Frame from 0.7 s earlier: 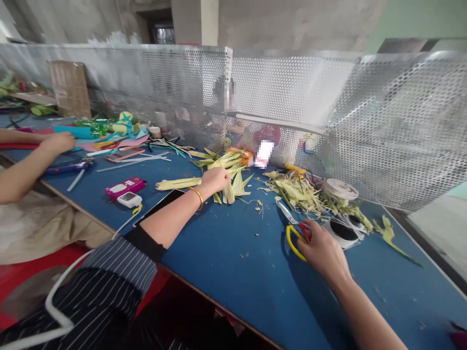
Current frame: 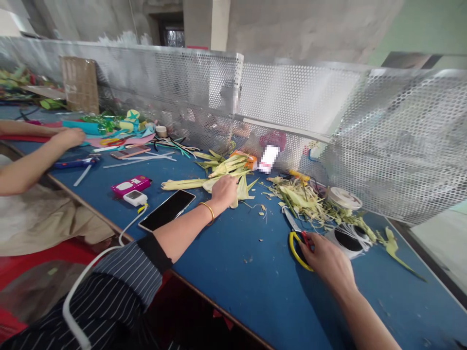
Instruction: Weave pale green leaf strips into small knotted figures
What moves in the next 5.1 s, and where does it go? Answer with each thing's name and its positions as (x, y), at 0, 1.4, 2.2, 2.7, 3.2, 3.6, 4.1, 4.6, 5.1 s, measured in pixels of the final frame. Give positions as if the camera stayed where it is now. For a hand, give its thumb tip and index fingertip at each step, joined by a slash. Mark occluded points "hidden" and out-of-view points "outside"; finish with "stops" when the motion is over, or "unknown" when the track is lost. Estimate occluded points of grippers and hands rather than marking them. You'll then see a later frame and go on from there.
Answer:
scissors with yellow and red handles: (298, 240) (309, 246) stops
long pale green corn husk leaf: (243, 189) (257, 200) (279, 204) (296, 208) (287, 207) (272, 198) (262, 193) (268, 196) (251, 217)
shorter pale green corn husk leaf: hidden (250, 207) (253, 195) (246, 187) (239, 183) (232, 180) stops
left hand: (235, 186)/(237, 187) (259, 200)/(256, 201) (252, 189)/(249, 195) (241, 182)/(238, 189) unknown
right hand: (302, 241)/(304, 239) (268, 206)/(268, 210) (273, 210)/(273, 220) (284, 210)/(285, 216) (278, 211)/(279, 218) (266, 209)/(268, 218) (267, 210)/(268, 221) (271, 209)/(271, 219) (268, 213)/(268, 220)

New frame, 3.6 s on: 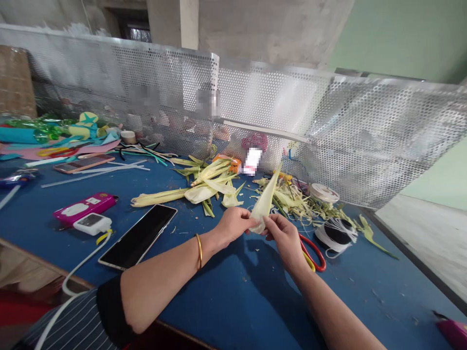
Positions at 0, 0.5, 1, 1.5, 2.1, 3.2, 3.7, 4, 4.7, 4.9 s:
scissors with yellow and red handles: (309, 251) (309, 251) (309, 251) (309, 251) (293, 240) (292, 239) (294, 240) (290, 246) (286, 251) (287, 249)
long pale green corn husk leaf: (264, 202) (253, 198) (259, 201) (244, 226) (255, 220) (254, 222) (250, 211) (247, 205) (251, 214) (250, 213)
left hand: (261, 222)/(251, 230) (259, 218)/(258, 225) (264, 221)/(256, 233) (258, 220)/(257, 224) (254, 216)/(246, 225) (252, 218)/(245, 227) (248, 209)/(242, 219) (245, 204)/(242, 213) (253, 211)/(251, 220) (254, 211)/(251, 220)
right hand: (261, 217)/(263, 225) (262, 217)/(263, 229) (265, 216)/(266, 225) (263, 220)/(263, 227) (298, 234)/(301, 238) (297, 246)/(297, 233) (285, 241)/(286, 227) (275, 250)/(278, 233) (272, 249)/(272, 237) (273, 248)/(271, 238)

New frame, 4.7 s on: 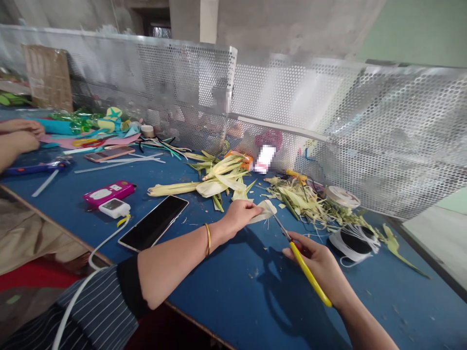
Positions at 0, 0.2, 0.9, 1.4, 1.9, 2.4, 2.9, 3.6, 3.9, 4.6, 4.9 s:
scissors with yellow and red handles: (296, 252) (297, 250) (297, 252) (301, 246) (285, 250) (290, 258) stops
long pale green corn husk leaf: (260, 211) (260, 210) (260, 215) (249, 209) (238, 215) (247, 217) (269, 234) (272, 233) (277, 206) (268, 213) (269, 210)
left hand: (263, 209)/(261, 218) (264, 209)/(261, 218) (268, 213)/(260, 222) (258, 206)/(256, 209) (251, 199)/(248, 200) (257, 209)/(256, 210) (273, 226)/(269, 230) (266, 219)/(264, 218) (263, 198)/(255, 194) (266, 222)/(259, 230) (271, 223)/(265, 230)
right hand: (281, 249)/(281, 236) (282, 248)/(280, 238) (280, 250)/(279, 245) (291, 243)/(297, 234) (288, 235)/(285, 231) (293, 200)/(293, 194) (272, 231)/(280, 244) (282, 231)/(285, 243) (288, 219)/(287, 231) (280, 224)/(283, 220) (274, 225)/(277, 238)

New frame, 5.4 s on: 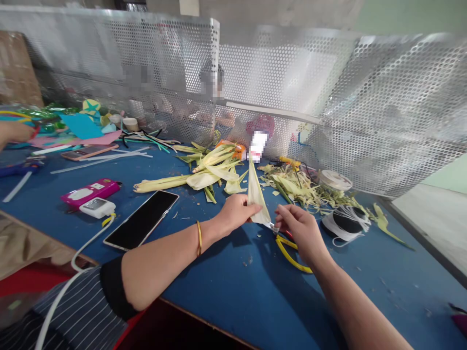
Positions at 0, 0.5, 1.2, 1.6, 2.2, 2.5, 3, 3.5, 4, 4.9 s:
long pale green corn husk leaf: (256, 197) (265, 195) (268, 194) (272, 192) (273, 192) (272, 192) (268, 195) (268, 196) (266, 196) (265, 201)
left hand: (261, 207)/(258, 214) (267, 214)/(268, 216) (271, 212)/(270, 219) (275, 213)/(274, 221) (278, 212)/(273, 221) (277, 212)/(274, 222) (278, 213)/(271, 220) (275, 210)/(269, 222) (273, 209)/(265, 221) (268, 207)/(261, 216)
right hand: (275, 205)/(274, 216) (265, 215)/(267, 220) (265, 215)/(267, 223) (268, 217)/(264, 217) (269, 218)/(264, 217) (269, 218)/(265, 217) (269, 213)/(267, 218) (267, 216)/(264, 223) (274, 215)/(277, 226) (272, 213)/(276, 227)

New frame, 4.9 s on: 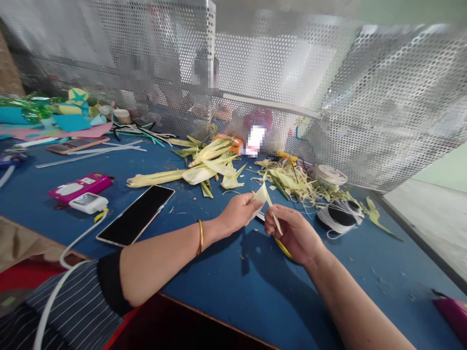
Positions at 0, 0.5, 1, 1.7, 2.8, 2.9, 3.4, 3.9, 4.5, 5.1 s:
long pale green corn husk leaf: (261, 195) (265, 204) (260, 202) (268, 206) (245, 229) (245, 230) (247, 233) (240, 237) (236, 236) (242, 231)
narrow pale green husk strip: (276, 220) (270, 229) (296, 229) (260, 229) (306, 254) (313, 256) (274, 249) (271, 262) (306, 278) (288, 257)
right hand: (269, 208)/(272, 221) (266, 205)/(271, 219) (277, 204)/(282, 217) (273, 200)/(275, 213) (279, 209)/(284, 219) (283, 207)/(289, 218) (271, 203)/(275, 211) (267, 210)/(273, 221) (285, 209)/(290, 218) (272, 206)/(275, 210)

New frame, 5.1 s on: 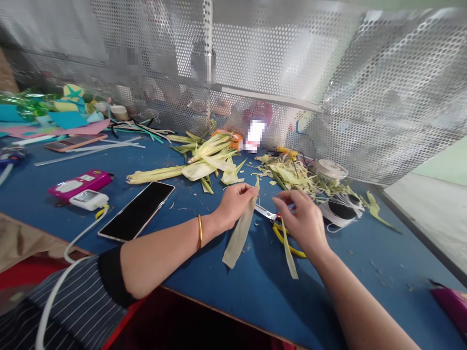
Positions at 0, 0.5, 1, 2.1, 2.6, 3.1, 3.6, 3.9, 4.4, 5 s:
long pale green corn husk leaf: (242, 226) (274, 200) (269, 191) (268, 191) (267, 187) (263, 190) (265, 200) (258, 205) (261, 212) (251, 216)
narrow pale green husk strip: hidden hidden hidden hidden hidden (272, 215) (272, 227) (287, 226) (269, 235) (301, 248)
left hand: (260, 188)/(255, 198) (277, 204)/(265, 209) (269, 200)/(263, 205) (269, 197)/(270, 204) (262, 192)/(262, 198) (264, 187)/(263, 195) (268, 199)/(261, 207) (268, 197)/(260, 205) (272, 200)/(266, 209) (265, 194)/(257, 204)
right hand: (271, 201)/(275, 204) (270, 200)/(274, 213) (264, 203)/(268, 211) (269, 202)/(269, 207) (274, 199)/(270, 205) (266, 202)/(267, 212) (268, 200)/(272, 215) (277, 197)/(278, 210) (268, 200)/(274, 215) (287, 198)/(290, 211)

